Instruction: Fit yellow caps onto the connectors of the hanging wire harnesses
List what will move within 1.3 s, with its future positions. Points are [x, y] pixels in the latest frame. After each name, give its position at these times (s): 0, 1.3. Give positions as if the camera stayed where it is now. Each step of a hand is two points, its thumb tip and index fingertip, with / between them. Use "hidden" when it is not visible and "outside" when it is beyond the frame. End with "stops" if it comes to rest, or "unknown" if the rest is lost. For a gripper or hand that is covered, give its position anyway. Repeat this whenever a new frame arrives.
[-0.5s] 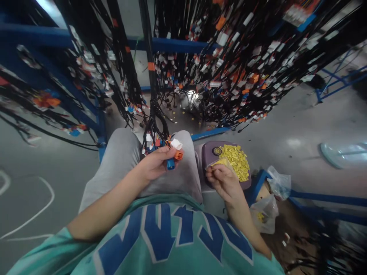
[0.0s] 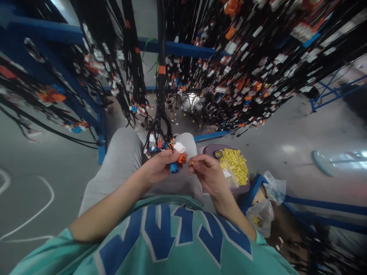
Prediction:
small yellow cap: [192, 163] [183, 158]
right hand: [194, 164]/[193, 162] [183, 160]/[186, 154]

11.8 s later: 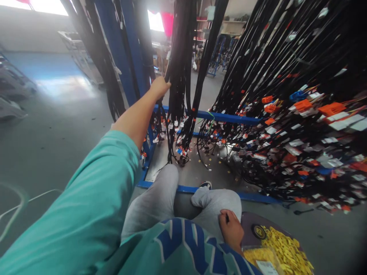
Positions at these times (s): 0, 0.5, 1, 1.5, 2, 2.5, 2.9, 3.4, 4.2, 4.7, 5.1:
black wire harness with connectors: [169, 80] [160, 98] [165, 113] [161, 113] hidden hidden hidden hidden hidden hidden hidden
black wire harness with connectors: [191, 126] [191, 126] [191, 126] [191, 126] [191, 126] [202, 120] [210, 123] [211, 129] [195, 160] [188, 169] [186, 171]
left hand: [170, 86]/[168, 86] [165, 102]/[163, 100] [168, 122]/[166, 121] [163, 116]/[163, 120] [196, 118]/[193, 118] [214, 116]/[207, 110] [221, 118]/[214, 113] [221, 132]/[216, 128] [202, 165]/[203, 160] [196, 177]/[197, 168] [191, 182]/[195, 174]
right hand: [223, 215]/[220, 213] [222, 214]/[220, 213] [222, 213]/[219, 212] [222, 212]/[220, 212] [222, 208]/[218, 209] [222, 206]/[218, 206] [223, 207]/[219, 207] [225, 207]/[220, 207] [226, 213]/[220, 210] unknown

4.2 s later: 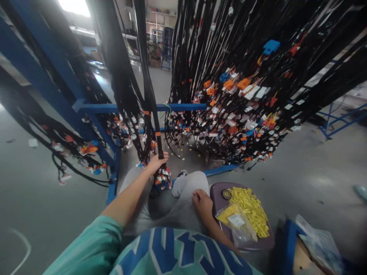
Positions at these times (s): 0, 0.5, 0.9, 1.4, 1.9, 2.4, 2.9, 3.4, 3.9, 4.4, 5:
black wire harness with connectors: [161, 157] [154, 168] [152, 171] [164, 172] [166, 177] [173, 166] [174, 166] [174, 165] [168, 165] [167, 169] [172, 169]
left hand: [167, 159]/[167, 155] [161, 173]/[162, 164] [156, 180]/[160, 171] [160, 187]/[162, 182] [154, 195]/[161, 188] [155, 173]/[158, 163] [157, 193]/[160, 187] unknown

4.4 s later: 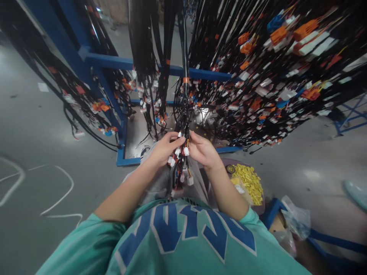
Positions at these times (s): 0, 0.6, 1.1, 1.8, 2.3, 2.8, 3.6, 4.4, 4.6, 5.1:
black wire harness with connectors: [184, 131] [187, 133] [186, 135] [191, 134] [188, 134] [189, 128] [190, 129] [192, 134] [192, 135] [190, 136]
small yellow cap: hidden hidden hidden hidden hidden hidden hidden [229, 182] [218, 162] [209, 159]
left hand: [187, 140]/[183, 137] [187, 149]/[183, 139] [195, 153]/[193, 148] [199, 152]/[198, 152] [200, 151]/[201, 150] [201, 149]/[202, 147] [201, 150]/[203, 148] [203, 153]/[205, 152] stops
right hand: [188, 132]/[181, 132] [189, 141]/[190, 140] [190, 145]/[190, 143] [199, 144]/[199, 142] [218, 142]/[214, 142] unknown

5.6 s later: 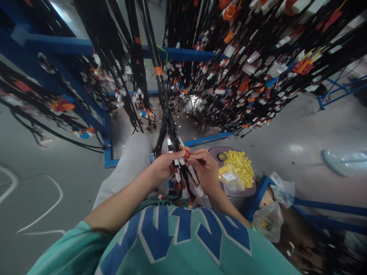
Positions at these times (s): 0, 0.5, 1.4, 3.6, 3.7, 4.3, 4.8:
left hand: [187, 153]/[188, 151] [188, 155]/[188, 151] [175, 142]/[185, 148] [187, 159]/[188, 155] stops
right hand: [189, 159]/[190, 160] [187, 160]/[192, 155] [193, 152]/[191, 152] [231, 181]/[230, 179] [231, 182]/[230, 181] [230, 182]/[228, 182] [233, 186]/[232, 189]

